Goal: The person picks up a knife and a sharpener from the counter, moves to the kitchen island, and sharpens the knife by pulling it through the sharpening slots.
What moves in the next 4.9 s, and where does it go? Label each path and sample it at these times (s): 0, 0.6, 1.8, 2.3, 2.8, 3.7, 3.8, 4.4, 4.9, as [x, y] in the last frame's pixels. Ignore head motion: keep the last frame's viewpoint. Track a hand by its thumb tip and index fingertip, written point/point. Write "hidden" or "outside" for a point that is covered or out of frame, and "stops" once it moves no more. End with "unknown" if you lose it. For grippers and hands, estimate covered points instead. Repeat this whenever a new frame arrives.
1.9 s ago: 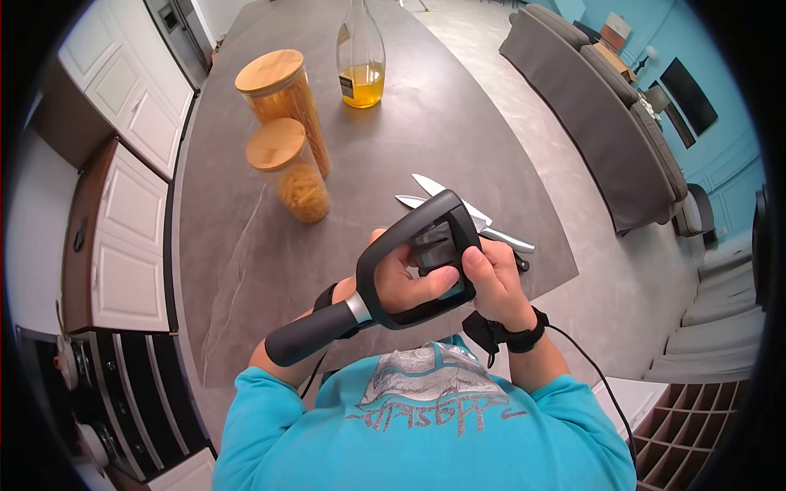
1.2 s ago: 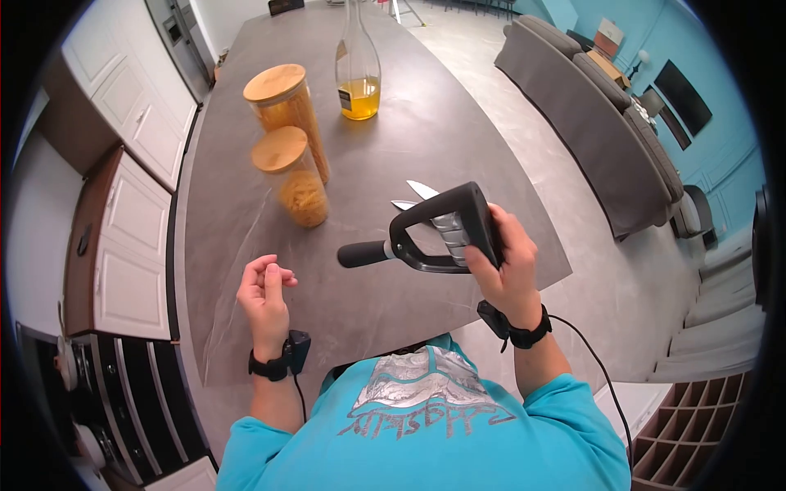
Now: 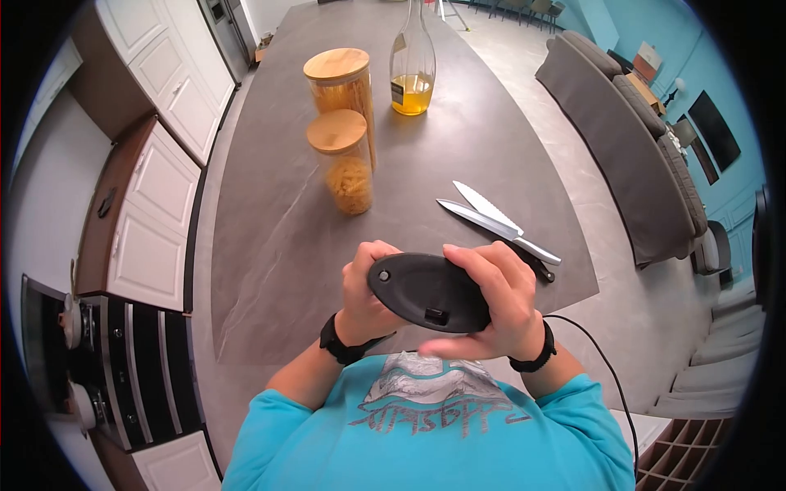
black knife sharpener: [430, 292] [431, 270] [433, 274] [426, 252] [432, 247] [438, 279] [438, 283] [447, 304] [430, 272]
left hand: [436, 298]/[399, 260] [440, 295]/[401, 264] [413, 247]/[419, 237] [395, 244]/[405, 222] [401, 269]/[395, 214] [401, 300]/[393, 240] [401, 301]/[392, 242] [424, 314]/[402, 270] [416, 274]/[400, 204]
right hand: [435, 316]/[453, 248] [450, 328]/[458, 242] [443, 266]/[440, 242] [443, 258]/[446, 226] [452, 267]/[464, 217] [456, 300]/[479, 244] [458, 302]/[478, 246] [448, 308]/[488, 260] [454, 264]/[455, 226]

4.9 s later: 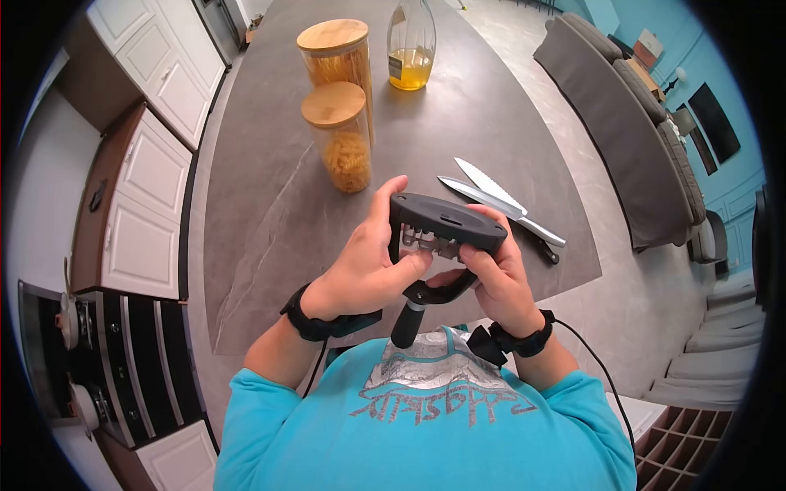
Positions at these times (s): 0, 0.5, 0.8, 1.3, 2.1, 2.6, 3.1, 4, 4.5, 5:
black knife sharpener: [438, 255] [475, 221] [470, 218] [480, 230] [456, 193] [430, 185] [426, 196] [524, 267] [505, 333] [508, 323]
left hand: [423, 257]/[405, 182] [430, 315]/[427, 283] [420, 289]/[411, 258] [433, 298]/[425, 258] [341, 248]/[319, 110] [422, 289]/[400, 183] [402, 294]/[431, 220] [427, 275]/[445, 242] [431, 292]/[449, 267] [421, 273]/[440, 279]
right hand: [465, 246]/[464, 206] [522, 206]/[509, 183] [498, 216]/[526, 186] [478, 219]/[523, 180] [528, 269]/[506, 199] [486, 290]/[497, 199] [472, 299]/[494, 197] [488, 267]/[469, 227] [472, 279]/[496, 204] [462, 288]/[493, 203]

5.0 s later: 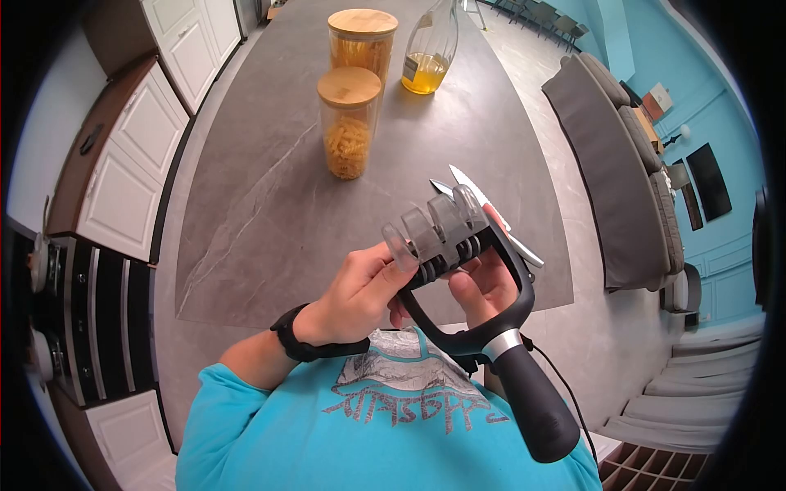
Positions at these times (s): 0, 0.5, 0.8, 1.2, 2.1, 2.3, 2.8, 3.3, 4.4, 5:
black knife sharpener: [488, 319] [491, 315] [486, 299] [488, 266] [495, 306] [495, 316] [493, 314] [451, 247] [540, 232] [567, 210]
left hand: [410, 255]/[426, 268] [410, 254]/[428, 259] [402, 238]/[424, 252] [394, 232]/[409, 263] [408, 255]/[429, 235] [408, 262]/[428, 237] [405, 262]/[423, 236] [384, 230]/[405, 225] [486, 269]/[499, 296] [557, 304]/[544, 251]
right hand: [447, 278]/[487, 204] [431, 285]/[490, 201] [445, 281]/[473, 199] [448, 263]/[465, 199] [444, 272]/[447, 228] [446, 275]/[448, 228] [446, 272]/[447, 224] [449, 264]/[474, 217] [573, 295]/[518, 234] [578, 291]/[562, 235]

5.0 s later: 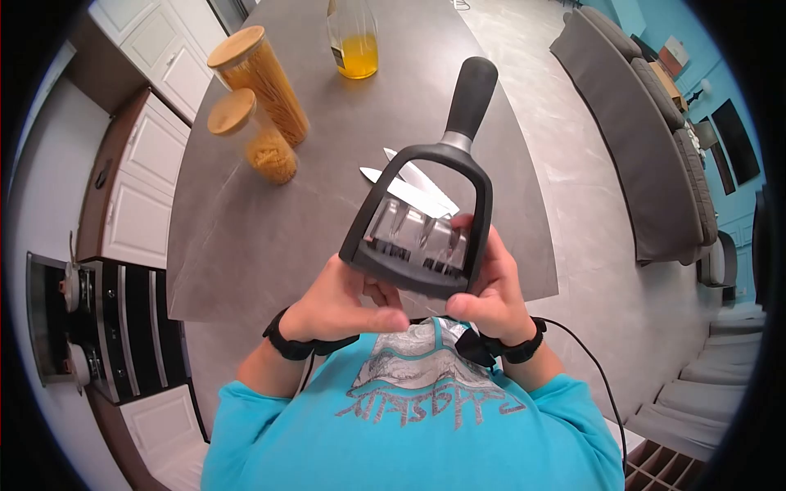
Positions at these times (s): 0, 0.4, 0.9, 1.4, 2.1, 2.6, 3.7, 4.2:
black knife sharpener: [436, 184] [409, 185] [437, 191] [474, 265] [446, 308] [455, 302] [405, 216] [393, 206]
silver-handled knife: [425, 203] [425, 203] [425, 203] [425, 203] [425, 203] [425, 203] [425, 203] [439, 212]
left hand: [409, 321]/[412, 246] [389, 320]/[381, 202] [398, 319]/[388, 208] [402, 285]/[418, 228] [420, 300]/[407, 226] [426, 295]/[419, 235] [387, 254]/[385, 221] [371, 242]/[370, 211]
right hand: [448, 304]/[449, 219] [447, 307]/[424, 211] [452, 296]/[435, 203] [442, 219]/[422, 209] [427, 295]/[425, 202] [433, 288]/[430, 202] [447, 233]/[443, 199] [465, 250]/[478, 230]

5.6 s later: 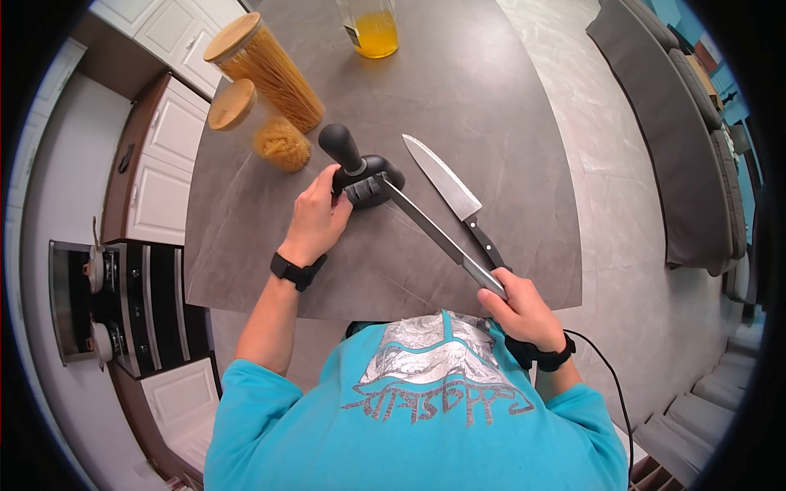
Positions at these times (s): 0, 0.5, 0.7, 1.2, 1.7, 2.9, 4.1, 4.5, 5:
black knife sharpener: [362, 174] [356, 183] [358, 185] [343, 199] [315, 192] [327, 176] stops
silver-handled knife: [452, 249] [430, 253] [408, 245] [351, 255] [324, 247] [332, 230] stops
black-handled chef's knife: [461, 203] [461, 203] [461, 203] [461, 203] [461, 203] [461, 203] [387, 258] [287, 300] [262, 265]
left hand: [344, 196]/[340, 169] [337, 207]/[335, 179] [337, 208]/[338, 180] [315, 217]/[318, 193] [288, 211]/[291, 187] [296, 201]/[299, 172] [265, 214]/[272, 204] [268, 218]/[275, 210] [263, 223]/[270, 215]
right hand: [483, 295]/[491, 291] [449, 293]/[462, 289] [428, 294]/[443, 291] [353, 301]/[373, 306] [331, 292]/[348, 294] [349, 272]/[375, 275] [450, 300]/[455, 307] [369, 375]/[374, 375] [331, 322]/[341, 322]

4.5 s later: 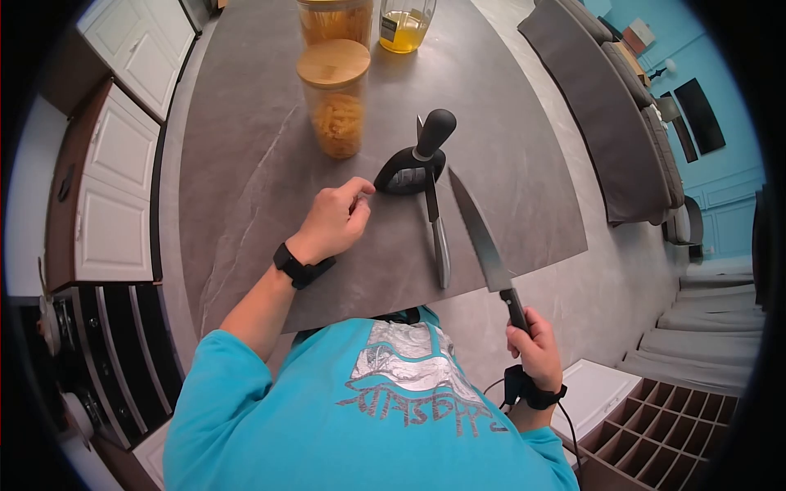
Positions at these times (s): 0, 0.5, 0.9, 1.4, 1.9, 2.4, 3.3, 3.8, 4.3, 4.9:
black knife sharpener: [418, 158] [418, 158] [418, 158] [418, 158] [418, 158] [418, 158] [418, 153] [413, 136] stops
silver-handled knife: [434, 211] [434, 211] [434, 211] [434, 211] [434, 211] [434, 211] [432, 200] [429, 187] stops
black-handled chef's knife: [493, 265] [433, 241] [421, 222] [413, 218] [407, 211] [405, 211] [407, 206] [404, 192] stops
left hand: [363, 203]/[369, 193] [354, 210]/[359, 201] [348, 213]/[353, 204] unknown
right hand: [510, 330]/[512, 328] [456, 298]/[460, 297] [435, 281]/[441, 281] [418, 264]/[427, 258] [412, 265]/[427, 265] [464, 256]/[478, 261] [425, 299]/[436, 240] [426, 282]/[436, 221] [424, 282]/[427, 233] [422, 281]/[428, 238]

